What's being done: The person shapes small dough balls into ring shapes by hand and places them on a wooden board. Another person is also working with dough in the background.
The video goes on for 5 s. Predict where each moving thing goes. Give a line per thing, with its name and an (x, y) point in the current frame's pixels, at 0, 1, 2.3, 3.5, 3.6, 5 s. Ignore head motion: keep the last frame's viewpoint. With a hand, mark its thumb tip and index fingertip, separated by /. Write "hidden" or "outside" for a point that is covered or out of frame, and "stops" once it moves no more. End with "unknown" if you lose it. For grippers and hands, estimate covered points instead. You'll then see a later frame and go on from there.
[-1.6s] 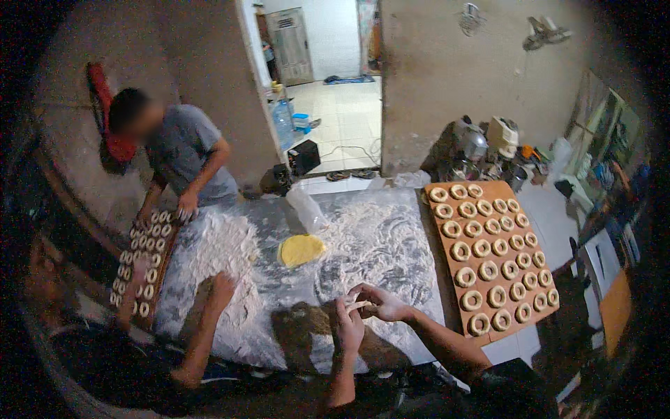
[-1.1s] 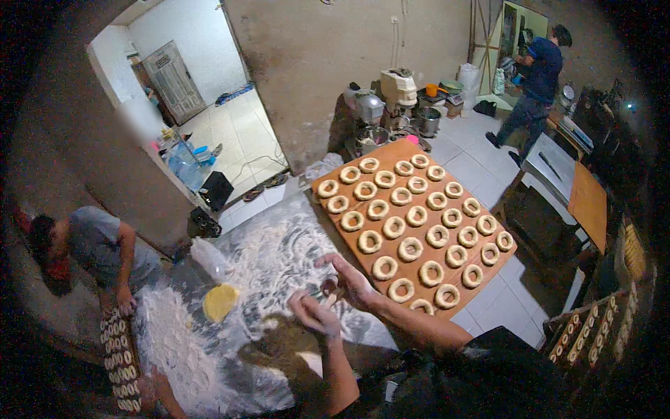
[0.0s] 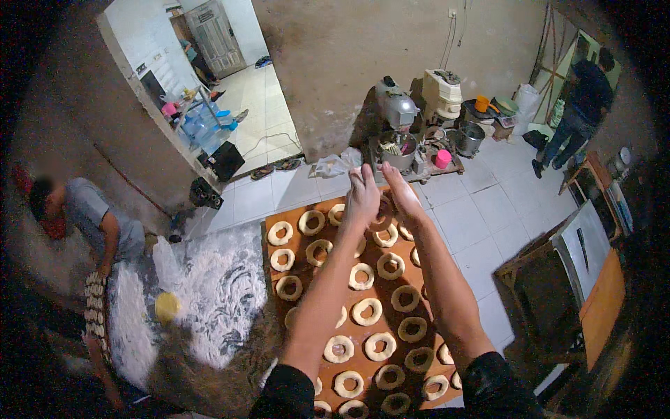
raw dough ring: (381, 218) hidden (350, 207) stops
raw dough piece: (246, 376) (246, 376) (227, 359) (390, 189) stops
left hand: (371, 182)/(363, 172) (248, 354)/(236, 342) (197, 369)/(199, 364) (386, 162)/(366, 150) (385, 166)/(365, 153) (264, 381)/(262, 368)
right hand: (386, 170)/(385, 171) (254, 336)/(251, 327) (205, 371)/(204, 350) (389, 158)/(401, 151) (389, 163)/(404, 151) (499, 303)/(475, 330)

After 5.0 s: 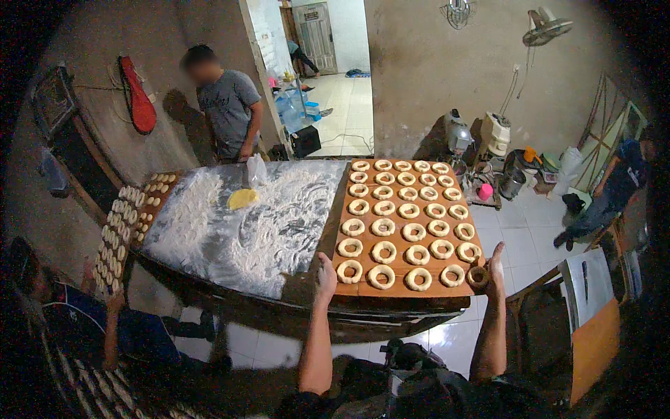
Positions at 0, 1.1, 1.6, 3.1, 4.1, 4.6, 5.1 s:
wooden board of dough rings: (406, 225) (462, 244) outside outside (436, 409) (430, 393) (451, 400)
raw dough ring: (422, 166) hidden hidden outside hidden hidden hidden
raw dough piece: (441, 167) hidden hidden outside hidden hidden hidden
left hand: (331, 258)/(325, 260) (463, 350)/(451, 334) (500, 403)/(483, 409) (484, 415)/(477, 413) (485, 416)/(479, 416) (490, 406)/(485, 406) (485, 391)/(481, 389)
right hand: (502, 242)/(485, 266) (477, 241)/(475, 241) (443, 318)/(435, 316) (435, 377)/(435, 374) (415, 396)/(412, 396) (413, 408)/(409, 408) (419, 406)/(414, 407)

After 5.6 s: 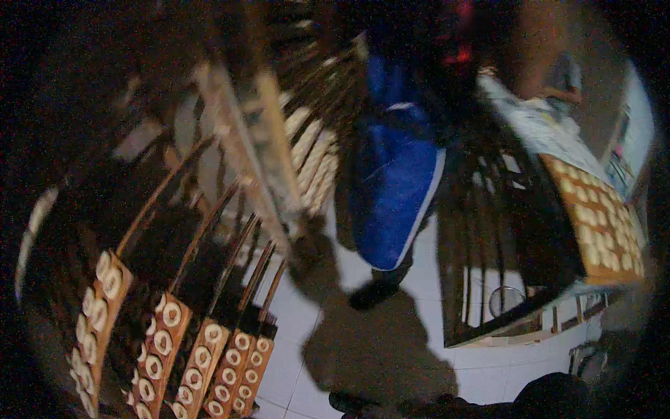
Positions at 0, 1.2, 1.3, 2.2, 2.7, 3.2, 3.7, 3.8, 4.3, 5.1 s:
raw dough piece: hidden hidden hidden hidden (469, 279) (478, 291) (435, 305) (451, 285) (439, 143) (443, 131)
raw dough piece: hidden hidden hidden hidden (425, 280) (442, 265) (417, 285) (424, 252) (432, 129) (440, 95)
left hand: (318, 379)/(322, 381) outside outside outside (244, 391)/(244, 384) (446, 261)/(469, 246) (428, 264)/(438, 260) (430, 222)/(438, 223) (421, 129)/(432, 122) (466, 124)/(469, 116)
right hand: (353, 373)/(353, 369) (402, 405)/(399, 399) (410, 403)/(407, 397) (460, 413)/(459, 409) (420, 402)/(419, 403) (453, 285)/(469, 279) (458, 281)/(463, 268) (486, 250)/(488, 240) (446, 134)/(448, 133) (504, 138)/(510, 139)

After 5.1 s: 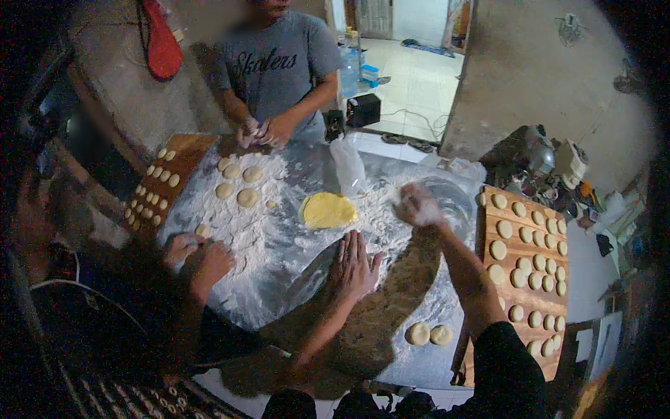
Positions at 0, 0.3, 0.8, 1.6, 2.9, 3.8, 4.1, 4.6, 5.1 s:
raw dough piece: (441, 335) (441, 335) (441, 335) (410, 312) (411, 344) (547, 375) (549, 376) (553, 369) (555, 366)
left hand: (377, 254)/(358, 234) (389, 277)/(386, 258) (403, 277)/(400, 257) (393, 328)/(397, 312) (410, 326)/(410, 317) (553, 360)/(555, 353) (558, 362)/(555, 358) (563, 348)/(564, 331) (542, 367)/(555, 341)
right hand: (405, 203)/(405, 192) (394, 282)/(389, 260) (414, 271)/(422, 251) (417, 318)/(424, 303) (428, 335)/(432, 315) (568, 368)/(562, 355) (574, 373)/(567, 355) (569, 353)/(574, 345) (547, 363)/(561, 349)

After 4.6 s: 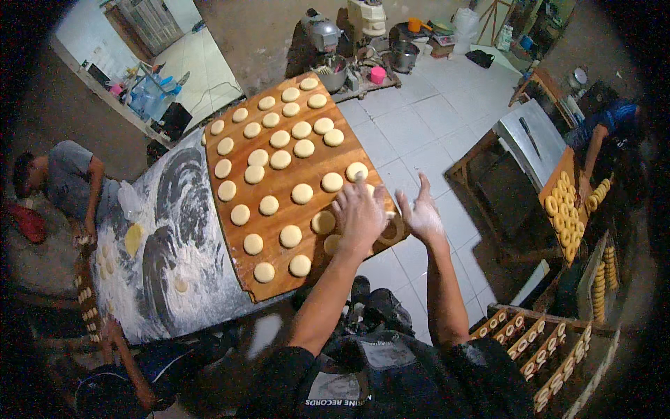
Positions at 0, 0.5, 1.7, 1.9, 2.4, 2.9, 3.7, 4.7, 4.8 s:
raw dough piece: (181, 284) (181, 284) (181, 284) (181, 284) (181, 284) (179, 274) (181, 284) (354, 210) (356, 207)
raw dough piece: hidden hidden (198, 273) (207, 257) (209, 261) (180, 284) stops
left hand: (381, 196)/(365, 179) (383, 230)/(372, 194) (176, 300)/(176, 298) (176, 304)/(176, 302) (194, 294)/(180, 286) (190, 282)/(194, 278) (182, 283)/(177, 274) (337, 196)/(332, 190) (339, 195)/(334, 190)
right hand: (400, 197)/(417, 180) (392, 220)/(404, 194) (199, 263)/(200, 262) (209, 255)/(211, 246) (214, 260)/(212, 254) (191, 279)/(192, 271) (187, 263)/(190, 257) (348, 192)/(339, 179) (349, 190)/(341, 179)

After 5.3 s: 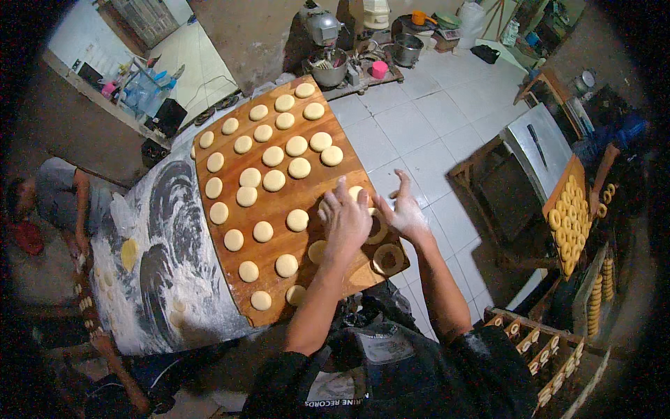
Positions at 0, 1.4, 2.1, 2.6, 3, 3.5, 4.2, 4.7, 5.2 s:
raw dough piece: (178, 305) hidden (178, 291) (173, 287) (199, 284) (276, 282) (359, 254) (351, 266) (353, 273)
raw dough ball: hidden (178, 276) hidden hidden hidden (177, 310) stops
raw dough ball: hidden hidden hidden (294, 299) (294, 299) hidden hidden (330, 270) (300, 285)
left hand: (367, 198)/(344, 182) (201, 301)/(194, 294) (180, 297)/(176, 288) (157, 296)/(162, 277) (181, 284)/(186, 270) (268, 267)/(272, 257) (358, 224)/(360, 219) (338, 277)/(328, 265) (302, 290)/(293, 274)
right hand: (377, 199)/(394, 179) (199, 270)/(192, 262) (183, 290)/(177, 268) (171, 271)/(173, 253) (181, 277)/(181, 262) (290, 281)/(278, 251) (364, 226)/(361, 218) (360, 277)/(362, 259) (354, 291)/(357, 275)

